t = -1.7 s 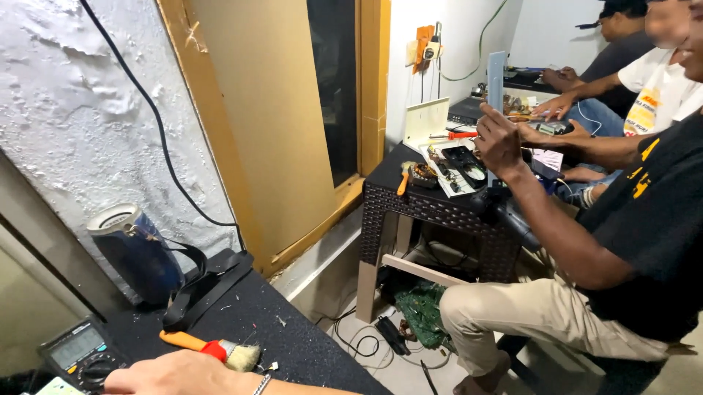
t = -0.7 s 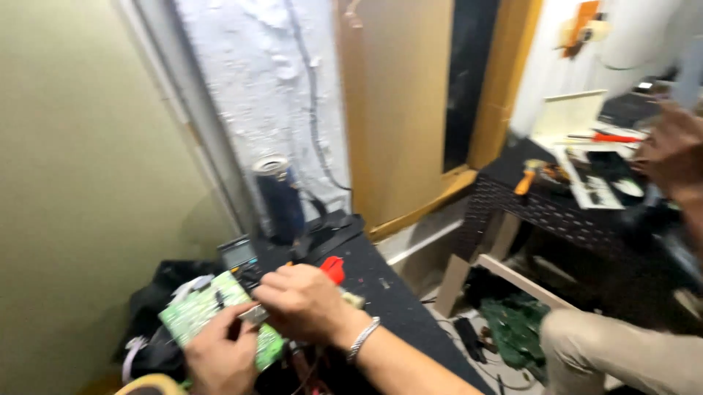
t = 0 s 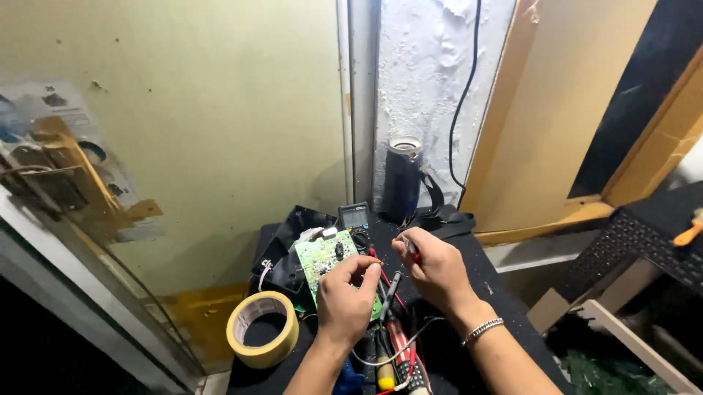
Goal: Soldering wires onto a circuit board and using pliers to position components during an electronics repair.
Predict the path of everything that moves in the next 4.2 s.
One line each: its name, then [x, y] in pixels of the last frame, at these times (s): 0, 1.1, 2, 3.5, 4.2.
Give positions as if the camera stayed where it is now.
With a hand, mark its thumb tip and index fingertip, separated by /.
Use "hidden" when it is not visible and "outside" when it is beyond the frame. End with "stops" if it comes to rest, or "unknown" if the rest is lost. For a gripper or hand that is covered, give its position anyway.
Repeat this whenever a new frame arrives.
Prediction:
red-handled cutting pliers: [413, 252] [392, 276] [386, 279] [386, 272] [375, 275]
thin grey wire: [390, 358] [377, 361] stops
left hand: [373, 267]/[378, 266] [368, 264]/[374, 266] [364, 262]/[370, 266] [359, 261]/[367, 266] [353, 259]/[363, 264]
right hand: [397, 247]/[400, 249] [382, 271]/[377, 256] [376, 269]/[372, 258] [374, 277]/[368, 251] [371, 277]/[364, 255]

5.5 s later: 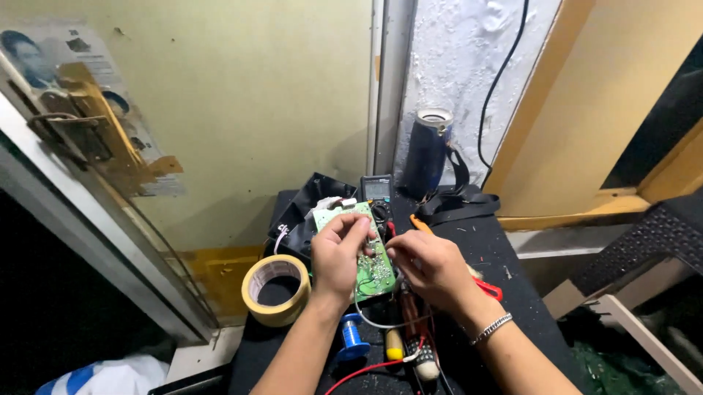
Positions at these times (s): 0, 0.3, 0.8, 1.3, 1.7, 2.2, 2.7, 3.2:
blue solder spool: [351, 337] [351, 337] [384, 274] [422, 267] [420, 275] [420, 265] [417, 267] [413, 269]
thin grey wire: [379, 325] [355, 288] [372, 301] [375, 327] stops
left hand: [364, 221]/[369, 219] [317, 203]/[323, 201] [315, 204]/[319, 201] [383, 241]/[387, 244] stops
right hand: [390, 249]/[386, 249] [358, 297]/[362, 293] [387, 294]/[388, 253] [427, 295]/[423, 255] [424, 297]/[416, 262] [421, 283]/[425, 261] [418, 292]/[425, 265] [410, 275]/[420, 271]

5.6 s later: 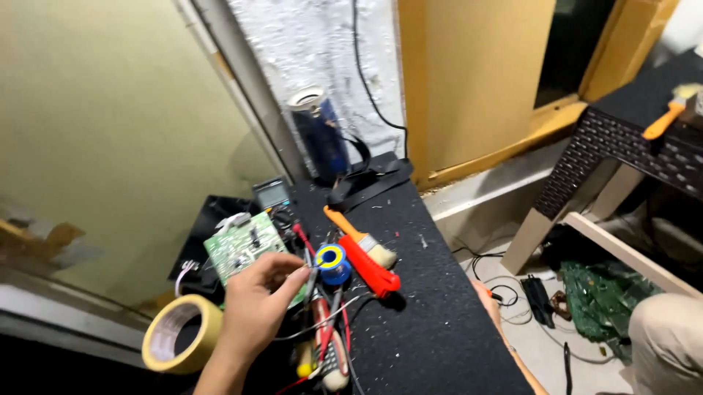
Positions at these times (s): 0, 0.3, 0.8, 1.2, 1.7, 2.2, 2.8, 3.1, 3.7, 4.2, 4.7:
orange soldering iron: [490, 296] [506, 246] [435, 187] [406, 219] [399, 232] stops
thin grey wire: [313, 327] [285, 341] [273, 351] [287, 344] [297, 335] [297, 339] stops
left hand: [306, 271]/[305, 271] [292, 272]/[291, 273] [273, 283]/[283, 267] [289, 278]/[296, 273] [301, 284]/[304, 285] stops
right hand: [463, 289]/[460, 270] [536, 266]/[516, 251] [451, 185]/[450, 182] [419, 207]/[411, 210] [404, 214]/[398, 221] stops

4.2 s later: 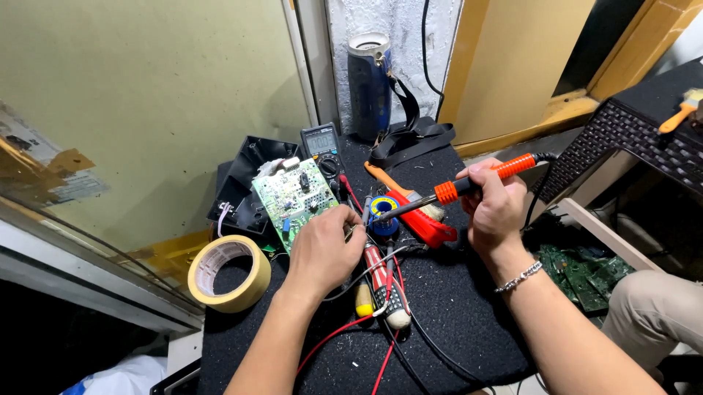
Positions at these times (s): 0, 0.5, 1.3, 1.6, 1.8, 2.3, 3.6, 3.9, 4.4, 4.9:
orange soldering iron: [461, 187] [461, 187] [464, 187] [467, 185] [472, 180] [461, 188] [461, 188] [474, 181] [475, 179] [460, 181]
thin grey wire: [351, 284] [352, 284] [351, 286] [351, 285] [349, 286] [349, 287] [350, 286] [347, 290] [325, 267] [325, 270]
left hand: [360, 230]/[359, 232] [361, 231]/[358, 232] [361, 231]/[359, 232] [356, 227]/[355, 229] [348, 222]/[347, 223] [359, 231]/[356, 232] [361, 231]/[358, 232] [350, 219]/[348, 217] [281, 199]/[282, 181] [293, 210]/[296, 194]
right hand: [470, 169]/[459, 175] [470, 171]/[458, 175] [472, 171]/[461, 175] [477, 168]/[464, 174] [486, 164]/[472, 169] [472, 171]/[461, 175] [469, 171]/[458, 176] [488, 165]/[473, 168] [492, 166]/[480, 173] [477, 166]/[464, 175]

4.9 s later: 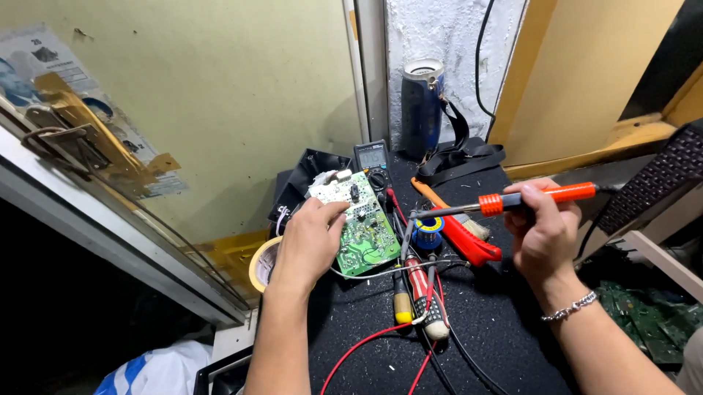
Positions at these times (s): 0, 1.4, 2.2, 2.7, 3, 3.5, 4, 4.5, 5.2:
orange soldering iron: [507, 202] [432, 223] [439, 188] [443, 212] [442, 217] [426, 225] stops
thin grey wire: [368, 276] hidden hidden [368, 284] [363, 286] [359, 288] stops
left hand: [343, 218]/[346, 203] [332, 209]/[327, 205] unknown
right hand: [526, 189]/[512, 197] [441, 231]/[435, 211] [443, 191]/[437, 179] [454, 214]/[444, 206] [458, 211]/[442, 204] [440, 219]/[425, 212] stops

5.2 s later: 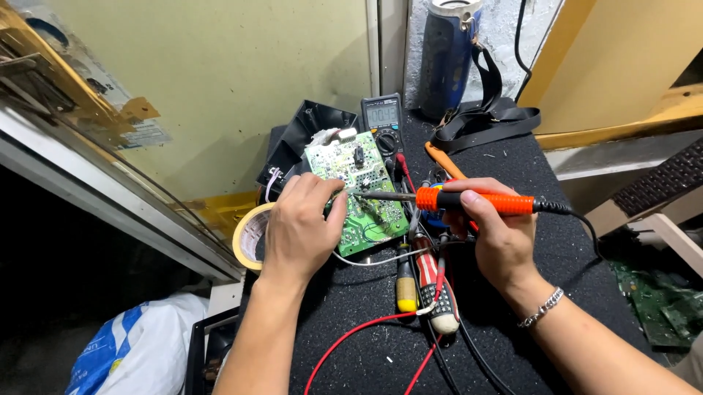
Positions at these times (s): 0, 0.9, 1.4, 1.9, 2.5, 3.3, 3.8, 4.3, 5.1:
orange soldering iron: [447, 200] [446, 200] [447, 200] [446, 200] [448, 199] [447, 201] [448, 199] [450, 199] [459, 191]
right hand: [463, 194]/[445, 186] [465, 194]/[445, 185] [464, 195]/[445, 186] [465, 196]/[446, 188] [465, 194]/[447, 186] [463, 194]/[445, 185] [467, 194]/[447, 186] [467, 194]/[449, 183] [482, 187]/[464, 173]

